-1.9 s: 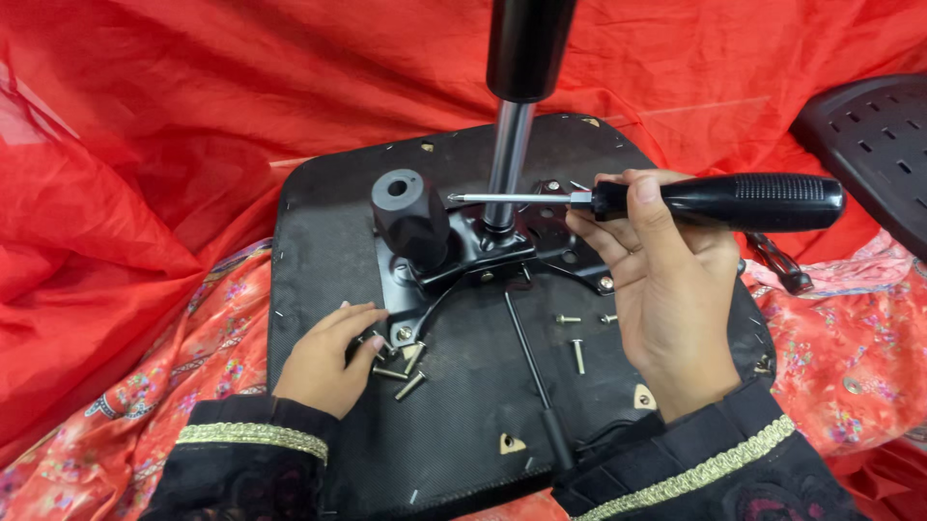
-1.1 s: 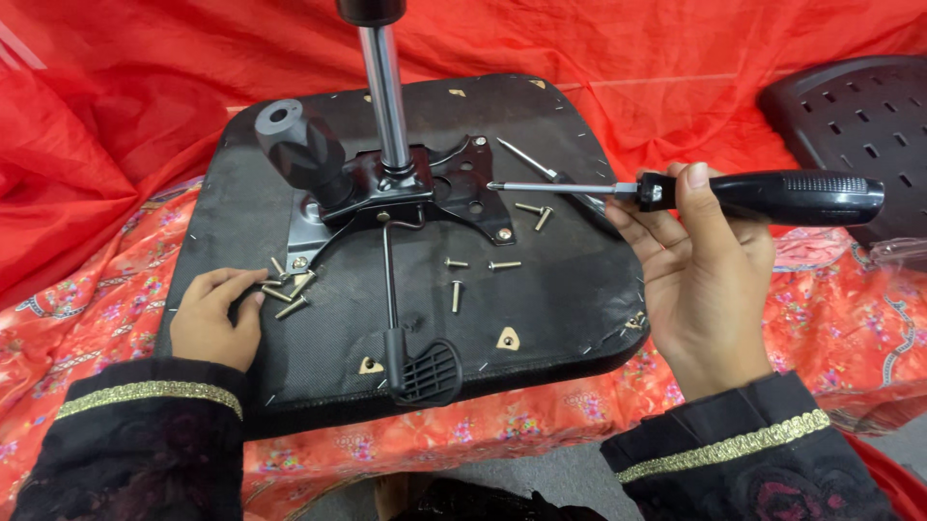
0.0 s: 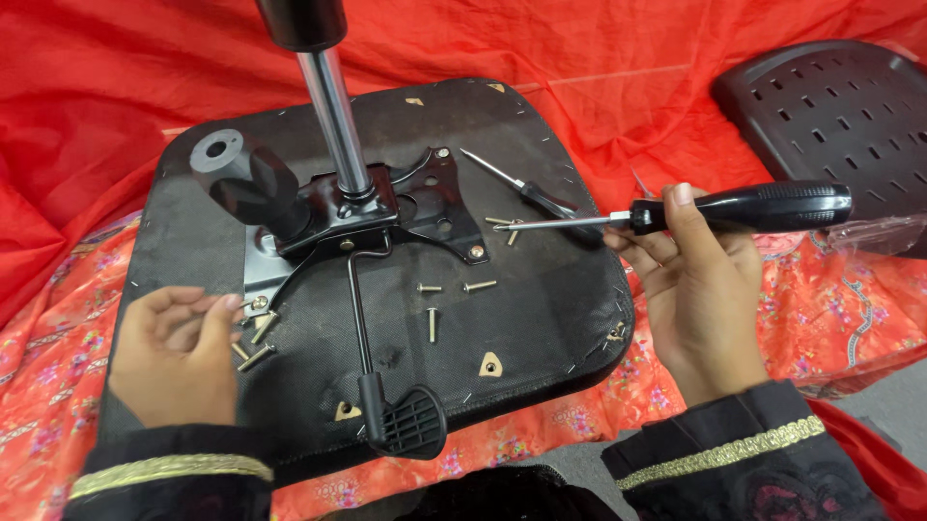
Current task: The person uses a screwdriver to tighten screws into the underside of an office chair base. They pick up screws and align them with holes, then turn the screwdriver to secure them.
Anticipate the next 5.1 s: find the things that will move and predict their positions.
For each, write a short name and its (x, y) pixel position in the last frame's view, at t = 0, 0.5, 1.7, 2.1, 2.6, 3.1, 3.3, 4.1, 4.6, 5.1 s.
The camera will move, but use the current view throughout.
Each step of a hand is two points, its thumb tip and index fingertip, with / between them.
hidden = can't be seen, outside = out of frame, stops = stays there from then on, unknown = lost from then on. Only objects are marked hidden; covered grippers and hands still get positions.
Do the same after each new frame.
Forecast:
large black-handled screwdriver: (713, 211) (762, 190) (718, 171) (682, 189) (674, 196) (671, 197) (661, 202) (619, 220) (649, 216) (630, 221)
silver screw: (236, 307) (498, 291) (573, 336) (578, 344) (574, 345) (576, 344) stops
left hand: (227, 298)/(199, 295) (502, 305)/(492, 293) (582, 345)/(574, 331) (581, 347)/(572, 338) (577, 351)/(567, 333) (580, 349)/(569, 339) (581, 349)/(569, 339) (580, 349)/(572, 342) (602, 351)/(581, 330) (588, 353)/(582, 339)
right hand: (685, 192)/(666, 203) (729, 178)/(727, 180) (680, 198)/(687, 176) (651, 231)/(651, 202) (647, 239)/(644, 206) (638, 242)/(639, 204) (630, 248)/(629, 211) (619, 261)/(581, 195) (612, 265)/(602, 148) (616, 265)/(610, 204)

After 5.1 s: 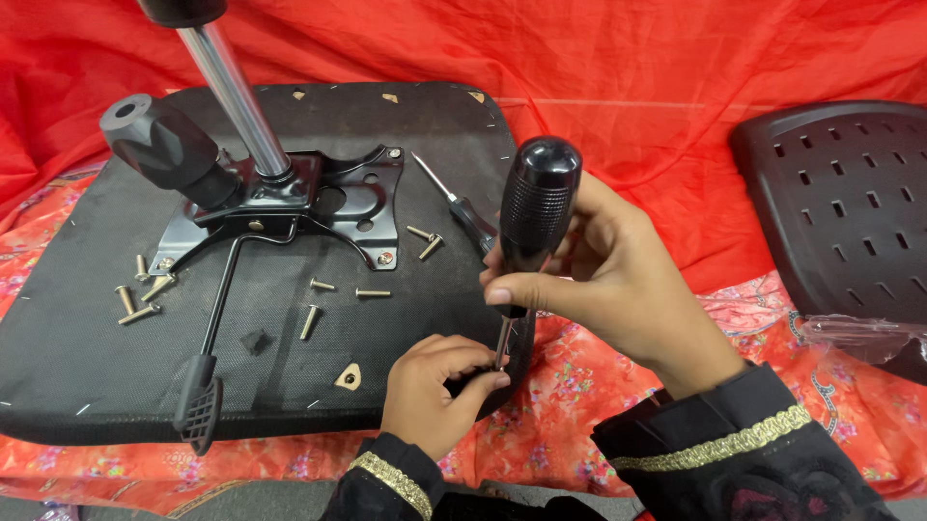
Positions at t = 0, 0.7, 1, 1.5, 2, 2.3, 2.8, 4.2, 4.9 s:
large black-handled screwdriver: (524, 249) (528, 235) (532, 250) (512, 228) (504, 245) (510, 241) (506, 251) (507, 255) (472, 244)
left hand: (502, 378)/(499, 362) (502, 384)/(492, 370) (494, 383)/(504, 366) (498, 386)/(489, 374) (499, 385)/(502, 351) (500, 383)/(495, 363) (444, 318)/(468, 279) (499, 228)/(499, 150) (505, 244)/(484, 155)
right hand: (499, 294)/(509, 227) (549, 229)/(518, 154) (506, 298)/(498, 222) (489, 252)/(485, 205) (482, 291)/(470, 186) (464, 281)/(477, 217) (483, 306)/(477, 226) (491, 319)/(468, 235) (467, 315)/(465, 252)

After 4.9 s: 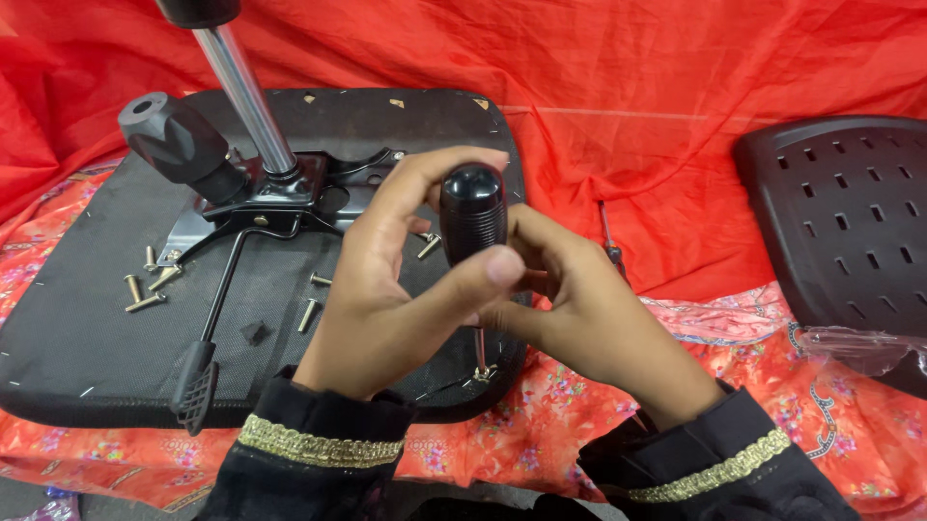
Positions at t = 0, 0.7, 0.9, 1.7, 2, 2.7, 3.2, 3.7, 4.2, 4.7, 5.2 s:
large black-handled screwdriver: (472, 246) (498, 243) (491, 256) (499, 255) (467, 251) (495, 247) (494, 250) (495, 252) (493, 247) (474, 242) (476, 241)
left hand: (502, 247)/(485, 159) (522, 265)/(499, 168) (541, 271)/(505, 194) (484, 247)/(482, 172) (508, 262)/(482, 178) (516, 257)/(500, 175) (514, 240)/(493, 162) (518, 244)/(506, 170) (525, 257)/(499, 161) (506, 231)/(500, 163) (502, 238)/(493, 165)
right hand: (466, 316)/(467, 254) (484, 311)/(464, 244) (501, 313)/(475, 270) (480, 307)/(466, 222) (467, 321)/(463, 252) (503, 304)/(472, 254) (495, 292)/(468, 221) (502, 301)/(475, 222) (512, 299)/(481, 230) (499, 286)/(473, 224) (491, 285)/(471, 211)

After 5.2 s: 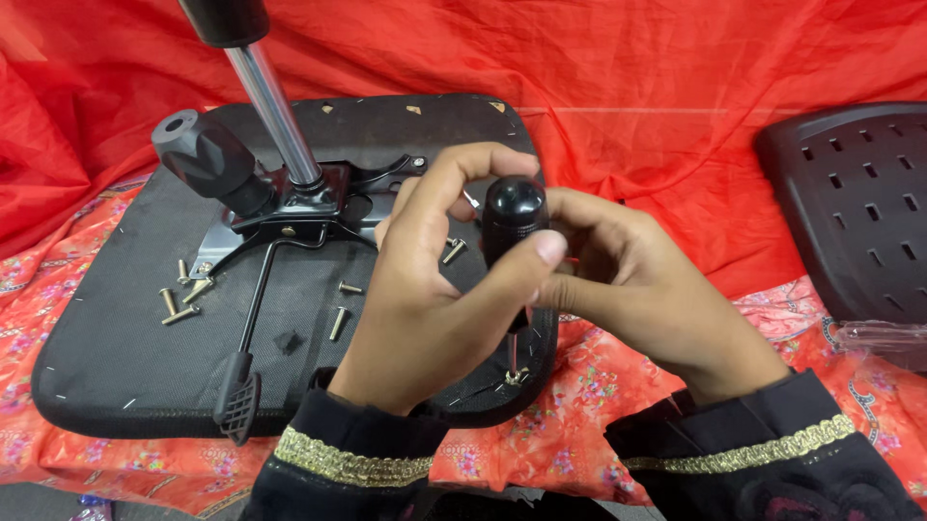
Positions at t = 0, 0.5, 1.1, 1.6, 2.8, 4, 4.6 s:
large black-handled screwdriver: (513, 246) (528, 260) (536, 257) (536, 260) (521, 266) (518, 251) (520, 258)
left hand: (544, 243)/(532, 171) (545, 243)/(544, 174) (580, 255)/(558, 180) (546, 240)/(546, 168) (564, 260)/(540, 205) (562, 256)/(549, 191) (563, 248)/(548, 183)
right hand: (526, 289)/(502, 216) (520, 307)/(502, 232) (539, 297)/(511, 233) (530, 309)/(503, 235) (509, 300)/(509, 220) (505, 295)/(501, 201) (501, 306)/(501, 211)

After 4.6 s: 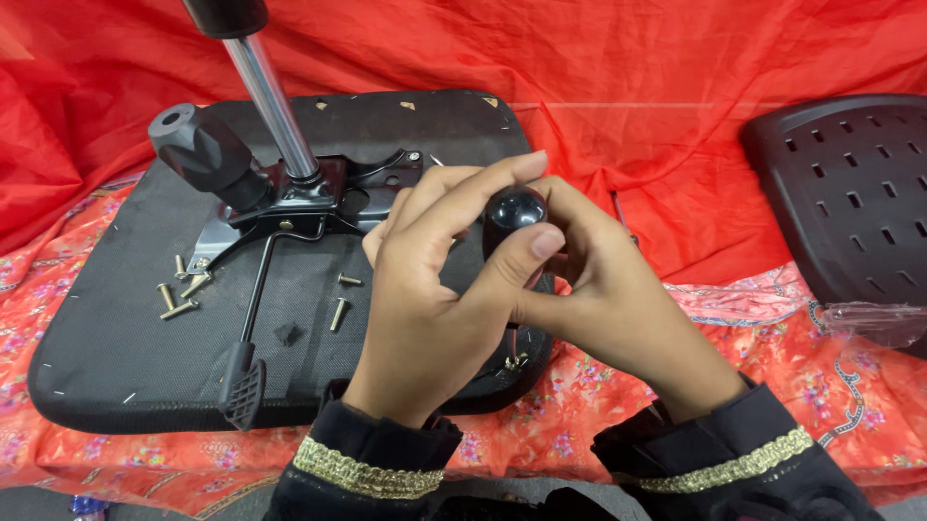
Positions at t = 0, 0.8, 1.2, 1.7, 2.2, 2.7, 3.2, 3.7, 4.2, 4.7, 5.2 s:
large black-handled screwdriver: (511, 243) (522, 243) (540, 254) (529, 251) (519, 249) (527, 243) (521, 249) (508, 251) (512, 243) (512, 238) (529, 236)
left hand: (553, 230)/(538, 166) (544, 250)/(524, 166) (587, 260)/(565, 184) (580, 261)/(555, 195) (575, 255)/(550, 193) (551, 256)/(541, 202) (555, 255)/(539, 187) (527, 226)/(508, 162) (534, 254)/(506, 176) (555, 242)/(518, 160) (564, 239)/(547, 186)
right hand: (494, 292)/(492, 199) (522, 295)/(495, 219) (513, 302)/(499, 229) (508, 293)/(504, 198) (510, 305)/(505, 198) (527, 303)/(503, 217) (525, 290)/(501, 207) (531, 274)/(505, 213) (531, 279)/(497, 213) (519, 287)/(488, 207) (498, 281)/(494, 191)

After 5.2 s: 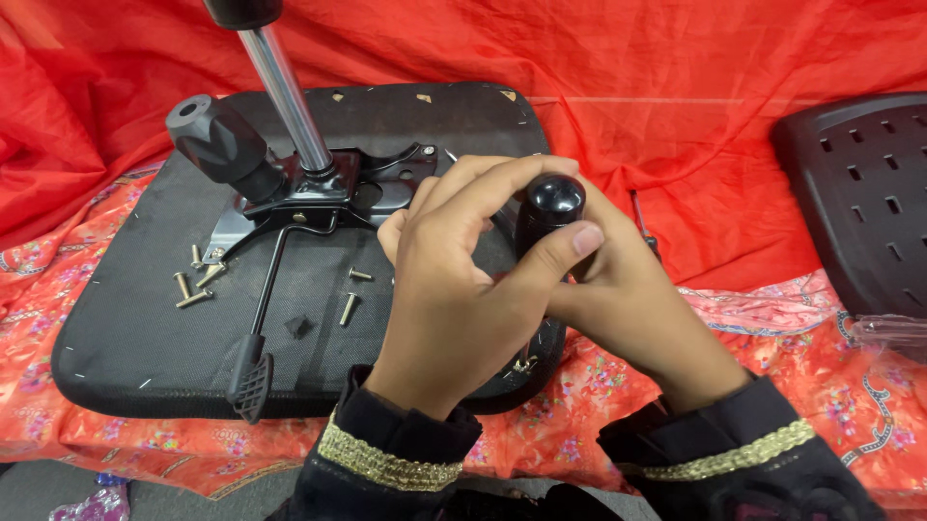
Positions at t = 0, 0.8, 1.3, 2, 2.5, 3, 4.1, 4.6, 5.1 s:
large black-handled screwdriver: (545, 232) (533, 231) (534, 228) (541, 234) (545, 229) (545, 238) (552, 217) (565, 219) (540, 229)
left hand: (580, 235)/(564, 180) (563, 237)/(549, 164) (568, 232)/(544, 147) (557, 213)/(545, 142) (586, 231)/(570, 156) (603, 233)/(580, 191) (574, 221)/(565, 158) (592, 216)/(571, 144) (600, 228)/(573, 168)
right hand: (511, 276)/(509, 184) (544, 271)/(506, 210) (526, 282)/(513, 183) (549, 261)/(517, 200) (528, 283)/(510, 211) (523, 281)/(524, 187) (554, 272)/(528, 209) (517, 270)/(517, 181) (520, 268)/(522, 191)

